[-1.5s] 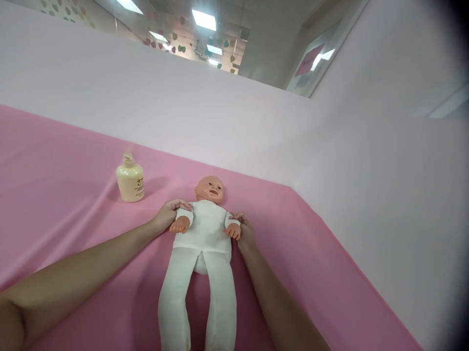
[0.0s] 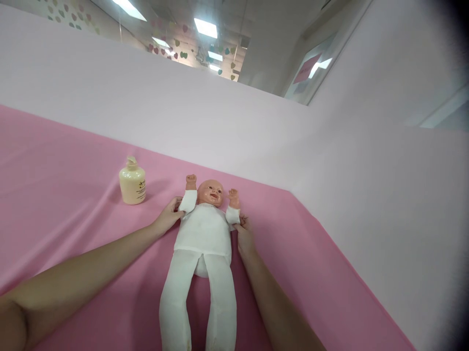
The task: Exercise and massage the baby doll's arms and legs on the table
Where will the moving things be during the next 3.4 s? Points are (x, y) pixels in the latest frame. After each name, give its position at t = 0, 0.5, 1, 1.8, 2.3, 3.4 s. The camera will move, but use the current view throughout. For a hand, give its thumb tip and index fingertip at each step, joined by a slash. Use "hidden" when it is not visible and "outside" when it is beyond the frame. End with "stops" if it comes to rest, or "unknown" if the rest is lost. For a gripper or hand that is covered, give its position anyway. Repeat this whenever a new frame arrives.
left hand: (188, 213)/(188, 204) (193, 216)/(195, 209) (184, 204)/(182, 203) (179, 199)/(177, 199) (179, 199)/(177, 198) (187, 207)/(186, 202)
right hand: (232, 223)/(237, 218) (225, 223)/(228, 213) (247, 216)/(247, 210) unknown

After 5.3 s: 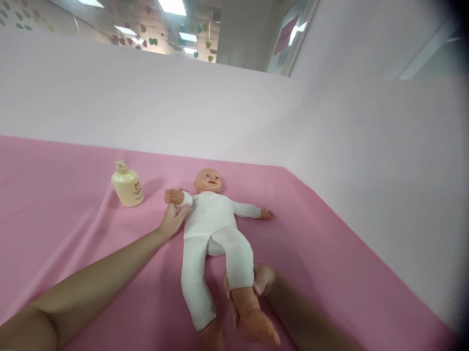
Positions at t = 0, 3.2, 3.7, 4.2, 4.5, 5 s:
left hand: (191, 204)/(186, 195) (220, 237)/(235, 228) (217, 236)/(234, 230) (210, 220)/(208, 200) (193, 201)/(189, 194) (196, 211)/(206, 202)

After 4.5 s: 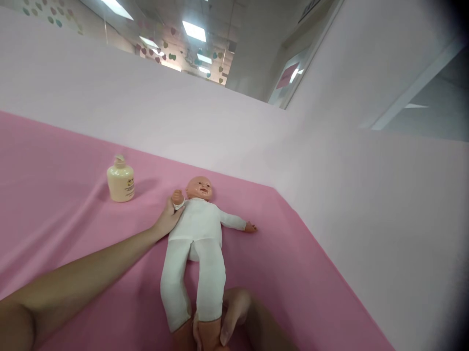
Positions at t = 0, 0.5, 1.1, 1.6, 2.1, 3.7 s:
left hand: (182, 205)/(179, 197) (184, 215)/(195, 207) (182, 203)/(181, 197) (178, 202)/(174, 195) (182, 212)/(193, 205) (179, 210)/(182, 199)
right hand: outside/(203, 337) (241, 262)/(226, 280) (241, 297)/(219, 318) (207, 276)/(192, 284) (235, 252)/(225, 280) (240, 271)/(223, 297)

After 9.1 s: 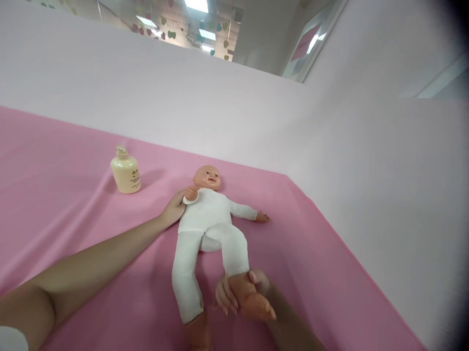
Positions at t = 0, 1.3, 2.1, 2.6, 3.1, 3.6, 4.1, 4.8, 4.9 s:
left hand: (190, 200)/(196, 193) (190, 193)/(186, 187) (186, 205)/(200, 198) (188, 194)/(184, 186) (185, 191)/(183, 185) (192, 207)/(205, 199) (193, 209)/(205, 196) stops
right hand: (243, 261)/(229, 292) (242, 308)/(224, 320) (237, 238)/(226, 271) (243, 285)/(224, 311) (248, 287)/(230, 316) (243, 233)/(233, 263) (241, 236)/(231, 265) stops

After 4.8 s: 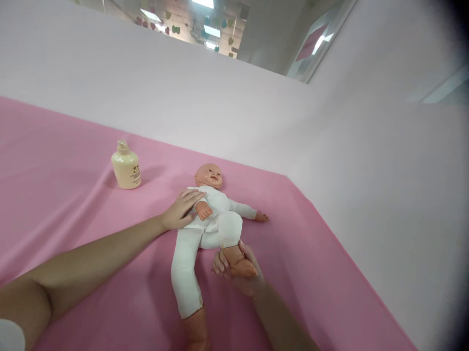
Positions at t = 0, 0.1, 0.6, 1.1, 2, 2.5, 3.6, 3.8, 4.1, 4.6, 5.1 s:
left hand: (194, 211)/(206, 194) (194, 211)/(207, 194) (194, 208)/(206, 196) (194, 208)/(206, 199) (190, 198)/(199, 194) (184, 189)/(191, 181) (192, 208)/(205, 198) (193, 207)/(204, 197) (192, 206)/(203, 195) stops
right hand: (242, 235)/(229, 267) (242, 235)/(229, 267) (241, 235)/(229, 266) (241, 236)/(228, 268) (244, 256)/(230, 286) (247, 308)/(224, 322) (241, 236)/(232, 253) (244, 238)/(234, 261) (248, 262)/(232, 290) (234, 306)/(220, 311) (251, 260)/(241, 297)

